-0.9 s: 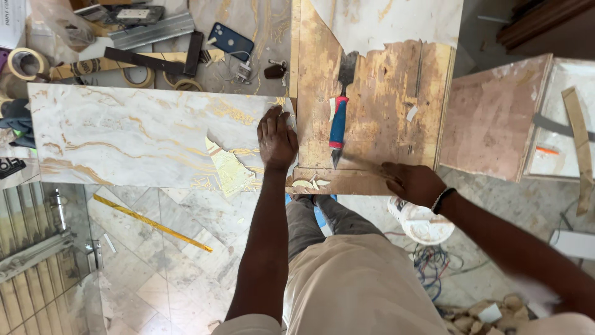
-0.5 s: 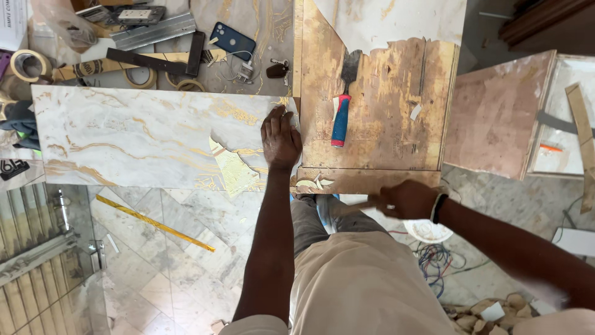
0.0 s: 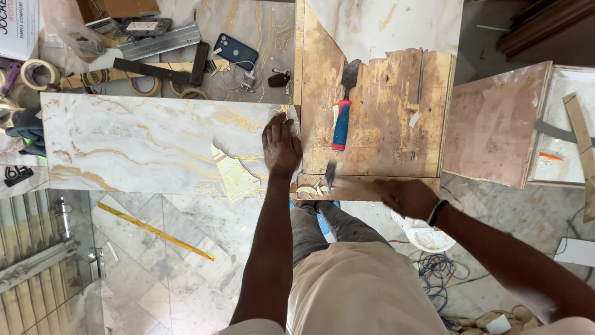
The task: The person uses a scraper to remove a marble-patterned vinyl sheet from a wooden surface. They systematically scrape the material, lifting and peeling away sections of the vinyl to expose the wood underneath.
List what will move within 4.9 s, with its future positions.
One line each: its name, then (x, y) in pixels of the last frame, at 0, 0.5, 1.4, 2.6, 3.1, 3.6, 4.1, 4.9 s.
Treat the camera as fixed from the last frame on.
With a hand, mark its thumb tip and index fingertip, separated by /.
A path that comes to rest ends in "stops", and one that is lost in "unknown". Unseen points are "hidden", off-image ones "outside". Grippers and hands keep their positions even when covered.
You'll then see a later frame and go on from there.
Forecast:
wooden-handled hammer: (363, 185) (364, 182) (356, 197) (358, 174) (392, 146) (385, 154) stops
left hand: (292, 134)/(291, 120) (291, 135)/(291, 122) (289, 136)/(289, 122) (295, 136)/(290, 123) (295, 136)/(289, 122) (297, 135)/(287, 122) (303, 130)/(293, 122) (357, 107)/(361, 114)
right hand: (386, 198)/(380, 185) (388, 196)/(380, 180) (382, 195)/(374, 181) (376, 188)/(371, 170) (389, 163)/(396, 154) (435, 107)/(456, 108) (431, 107)/(444, 109) (426, 108)/(441, 110)

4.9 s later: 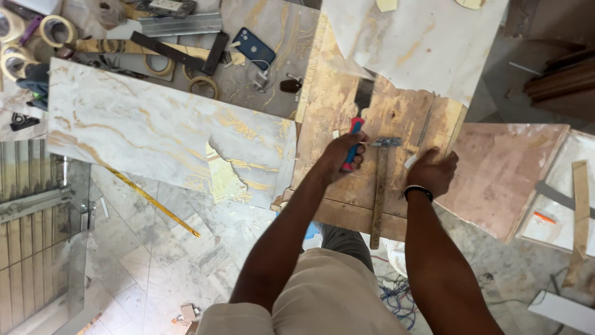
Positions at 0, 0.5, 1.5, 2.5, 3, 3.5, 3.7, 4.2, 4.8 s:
scraper with blue and red handle: (358, 123) (358, 142) (347, 124) (370, 129) (356, 127) (368, 124) (341, 143) (355, 123) (410, 112)
left hand: (363, 135)/(367, 142) (347, 149)/(363, 155) (332, 139)/(344, 139) (351, 140)/(362, 154) (337, 129)/(348, 140) (357, 130)/(369, 143) (324, 151)/(339, 164) (338, 127)/(351, 143) (400, 127)/(392, 143)

